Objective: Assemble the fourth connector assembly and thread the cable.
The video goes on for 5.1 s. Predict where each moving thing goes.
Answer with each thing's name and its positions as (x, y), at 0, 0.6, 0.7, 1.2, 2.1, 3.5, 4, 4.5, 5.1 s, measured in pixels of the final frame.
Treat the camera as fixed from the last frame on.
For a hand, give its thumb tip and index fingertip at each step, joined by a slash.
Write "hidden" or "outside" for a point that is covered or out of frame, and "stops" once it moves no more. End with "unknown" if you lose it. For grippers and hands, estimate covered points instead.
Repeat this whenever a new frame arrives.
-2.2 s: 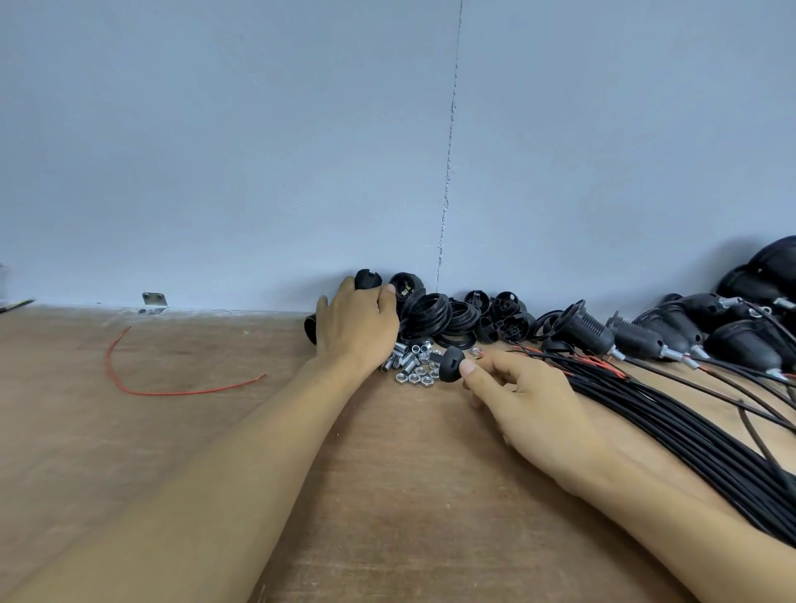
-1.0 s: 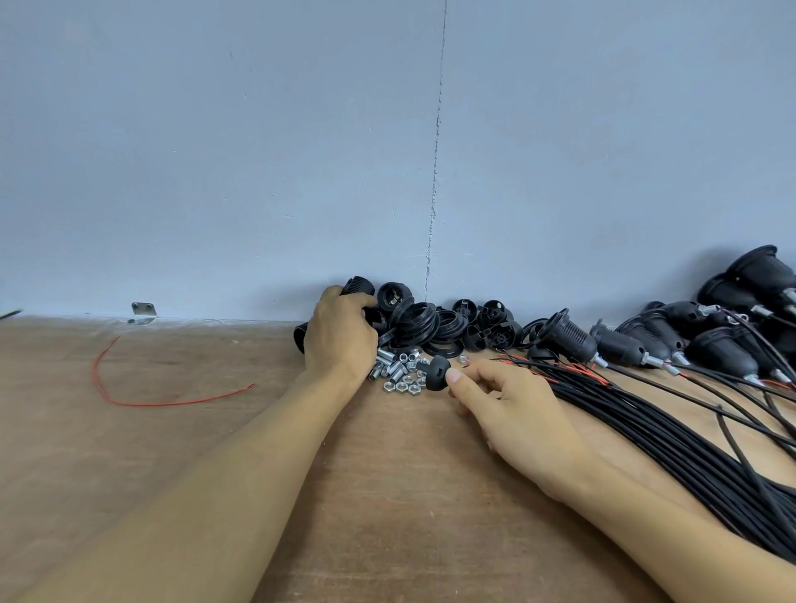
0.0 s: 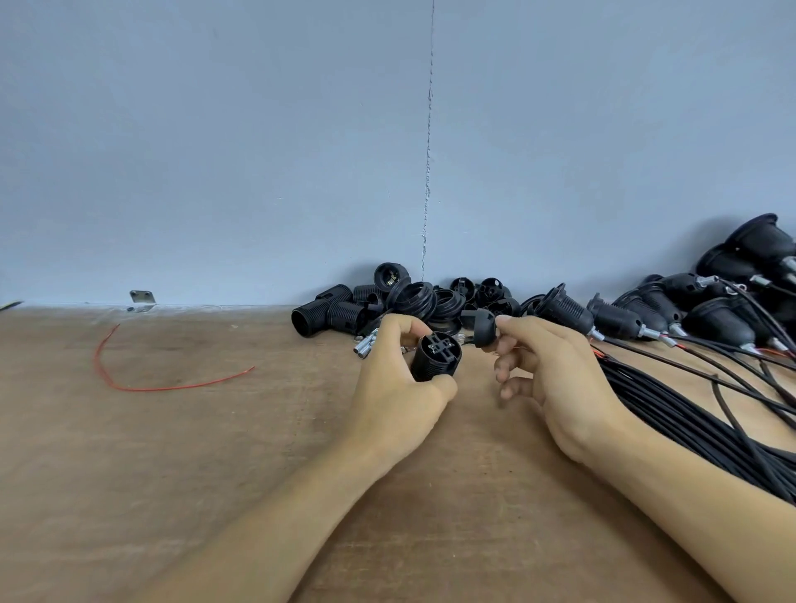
black threaded socket body: (435, 356) (452, 371) (450, 370) (441, 376) (464, 374) (460, 370) (455, 366) stops
black socket cap with metal stem: (483, 328) (488, 355) (488, 355) (497, 317) hidden hidden hidden hidden hidden
black two-wire cable: hidden hidden (520, 346) (50, 26) hidden (541, 340) (578, 324) (592, 319) (639, 269)
left hand: (445, 389)/(442, 337) (457, 399)/(474, 354) (453, 393)/(477, 356) (441, 393)/(456, 339) (472, 386)/(482, 352) (473, 382)/(479, 351) (475, 384)/(476, 353) (459, 390)/(471, 359) (466, 386)/(466, 353)
right hand: (492, 319)/(500, 349) (493, 325)/(520, 374) (492, 326)/(522, 376) (514, 314)/(498, 346) (553, 356)/(549, 346) (545, 283)/(521, 310) (571, 295)/(541, 311) (588, 288)/(562, 299) (530, 292)/(521, 313)

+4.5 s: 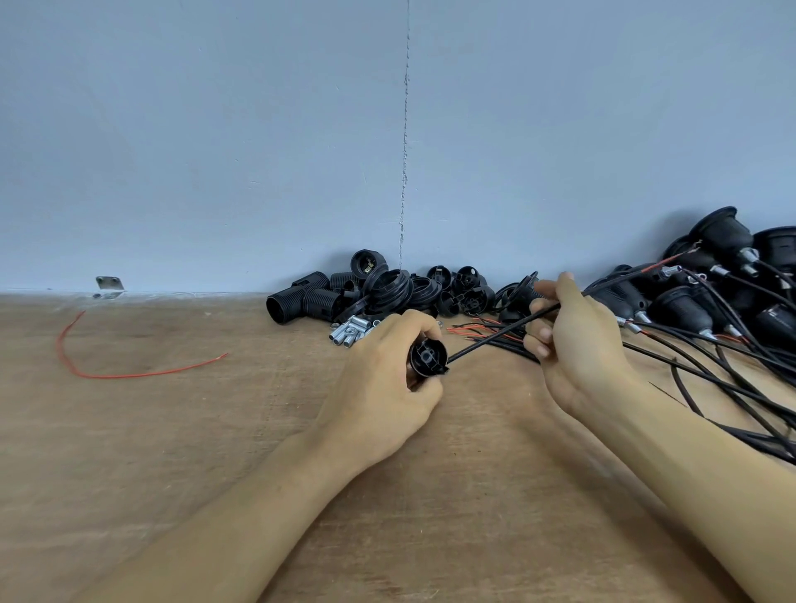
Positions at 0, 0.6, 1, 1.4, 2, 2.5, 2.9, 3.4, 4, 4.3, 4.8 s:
black threaded socket body: (427, 358) (423, 353) (426, 354) (424, 353) (421, 352) (418, 355) (415, 357) (410, 360) (422, 353) (423, 352) (418, 346)
black socket cap with metal stem: hidden hidden hidden hidden hidden (439, 355) (442, 349) (434, 336) (463, 322) (481, 322) (460, 335)
black two-wire cable: (560, 305) (605, 256) (608, 226) (606, 238) (605, 220) (538, 233) (538, 238) (548, 280) (538, 294) (550, 302) (534, 286)
left hand: (432, 374)/(442, 343) (439, 370)/(438, 338) (454, 370)/(446, 333) (458, 365)/(446, 326) (455, 364)/(443, 332) (464, 372)/(458, 314) (468, 366)/(458, 318) (462, 353)/(440, 311) (426, 346)/(438, 332) (423, 350)/(436, 345) (446, 353)/(448, 360)
right hand: (558, 275)/(533, 286) (501, 279)/(493, 299) (471, 297)/(468, 315) (472, 299)/(469, 318) (460, 303)/(465, 327) (457, 297)/(482, 335) (446, 308)/(475, 340) (466, 295)/(440, 307) (475, 292)/(465, 346) (491, 295)/(479, 333) (467, 295)/(449, 316)

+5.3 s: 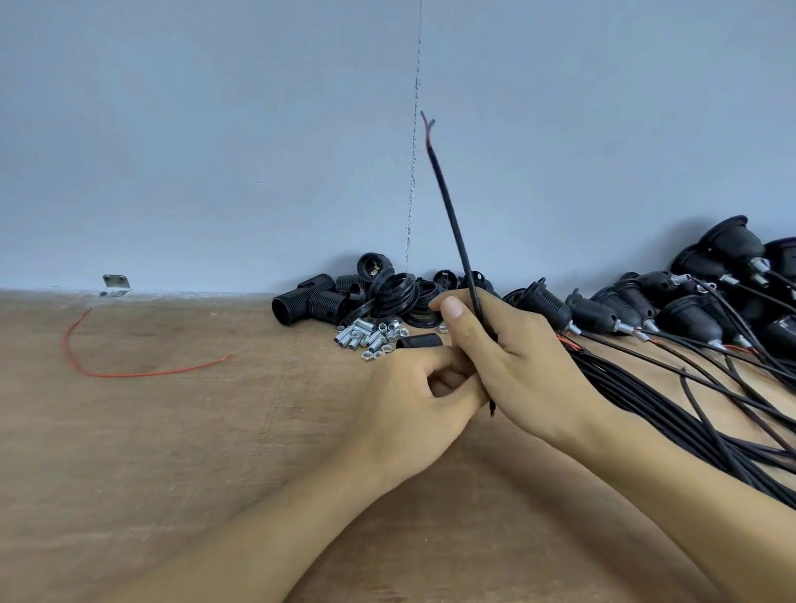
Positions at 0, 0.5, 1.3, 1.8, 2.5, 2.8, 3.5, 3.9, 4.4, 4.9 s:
black threaded socket body: (419, 343) (426, 357) (427, 361) (406, 357) (421, 351) (421, 354) stops
black socket cap with metal stem: hidden hidden (420, 321) (435, 329) (469, 373) (474, 366) (477, 379) (478, 376) (499, 386) hidden
black two-wire cable: (465, 264) (472, 342) (481, 335) (491, 349) (653, 403) (654, 405) (645, 402) stops
left hand: (493, 377)/(490, 387) (459, 330)/(456, 340) (439, 328)/(438, 334) (460, 343)/(455, 329) (414, 359)/(412, 314) (426, 367)/(432, 325) (417, 382)/(424, 344) (420, 385)/(423, 348) stops
right hand: (454, 297)/(435, 321) (474, 304)/(479, 341) (475, 320)/(496, 363) (486, 318)/(500, 355) (462, 346)/(443, 339) (452, 377)/(447, 366) (459, 350)/(463, 359) (462, 339)/(465, 349) (461, 346)/(460, 348) (455, 344)/(458, 358)

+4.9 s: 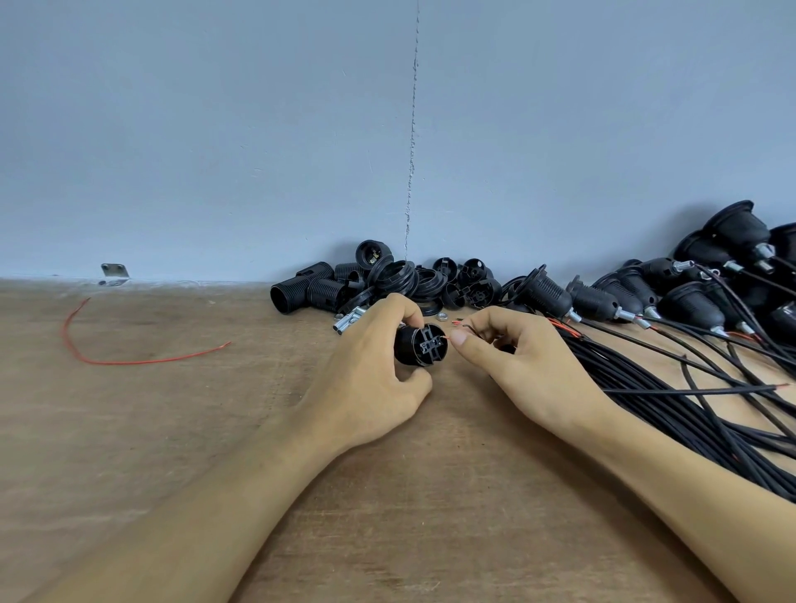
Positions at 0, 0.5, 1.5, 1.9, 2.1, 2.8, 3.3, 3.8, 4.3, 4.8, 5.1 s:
black threaded socket body: (420, 344) (422, 347) (425, 348) (424, 346) (425, 346) (426, 347) (429, 355) (431, 361) (431, 360) stops
left hand: (422, 370)/(424, 334) (417, 370)/(435, 333) (427, 370)/(432, 338) (433, 367)/(433, 329) (433, 367)/(431, 330) (425, 369)/(440, 328) (427, 371)/(457, 327) (431, 377)/(462, 332) (436, 377)/(464, 335) (438, 374)/(460, 336) (439, 375)/(458, 343)
right hand: (454, 330)/(457, 345) (455, 336)/(458, 344) (461, 340)/(458, 339) (458, 343)/(457, 337) (460, 339)/(461, 336) (467, 348)/(462, 343) (466, 356)/(467, 359) (463, 355)/(465, 364) (461, 348)/(460, 361) (461, 341)/(466, 354) (466, 342)/(471, 359)

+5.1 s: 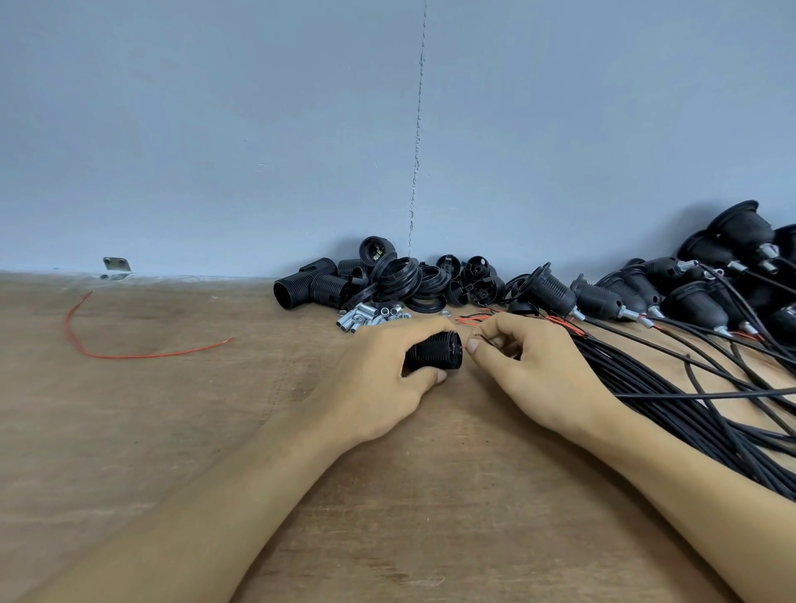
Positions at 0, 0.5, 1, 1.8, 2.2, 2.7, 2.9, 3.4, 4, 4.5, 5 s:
black threaded socket body: (435, 352) (437, 356) (435, 352) (439, 359) (436, 351) (424, 340) (424, 338) (433, 339) (433, 339) (429, 343) (423, 348)
black socket cap with metal stem: hidden hidden hidden hidden hidden (505, 376) (505, 375) (504, 384) (502, 388) (501, 392) (506, 358)
black two-wire cable: (647, 397) (654, 397) (654, 397) (655, 398) (657, 398) (686, 407) (684, 408) (673, 411) (672, 412) (663, 412) (656, 407)
left hand: (442, 372)/(462, 340) (447, 374)/(468, 337) (448, 368)/(464, 334) (447, 375)/(477, 337) (444, 371)/(464, 334) (429, 365)/(437, 323) (426, 361)/(434, 321) (432, 365)/(448, 321) (430, 360)/(452, 320) (427, 361)/(452, 321) (434, 368)/(452, 321)
right hand: (470, 340)/(475, 356) (469, 339)/(476, 358) (466, 339)/(476, 359) (470, 348)/(476, 363) (465, 343)/(465, 348) (466, 333)/(462, 341) (468, 326)/(457, 340) (463, 347)/(476, 365) (459, 353)/(473, 370) (456, 347)/(465, 363) (460, 355)/(453, 348)

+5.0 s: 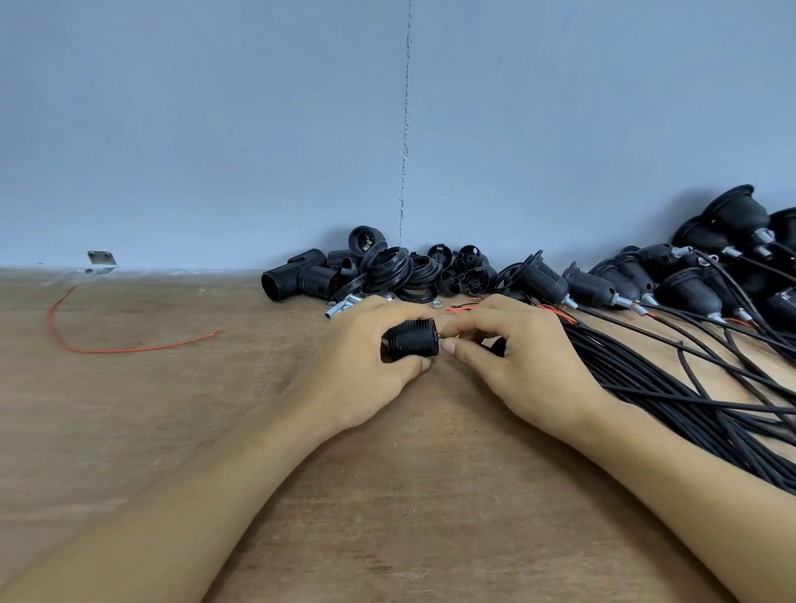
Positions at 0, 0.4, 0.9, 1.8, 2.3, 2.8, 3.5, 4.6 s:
black threaded socket body: (412, 338) (413, 342) (416, 350) (416, 349) (424, 346) (419, 349) (415, 331) (429, 327)
black socket cap with metal stem: (496, 347) (493, 353) (490, 355) (494, 352) (497, 352) (493, 360) (496, 364) (463, 339)
black two-wire cable: (647, 394) (649, 396) (648, 394) (657, 398) (656, 401) (657, 405) (578, 394) (628, 409)
left hand: (424, 358)/(441, 310) (423, 362)/(448, 308) (425, 370)/(456, 313) (429, 366)/(457, 308) (435, 361)/(448, 317) (437, 367)/(459, 308) (430, 349)/(419, 309) (424, 323)/(434, 302)
right hand: (450, 345)/(442, 338) (453, 347)/(449, 348) (454, 354)/(456, 358) (455, 348)/(452, 353) (458, 341)/(459, 353) (456, 344)/(456, 354) (459, 321)/(467, 314) (466, 327)/(450, 357)

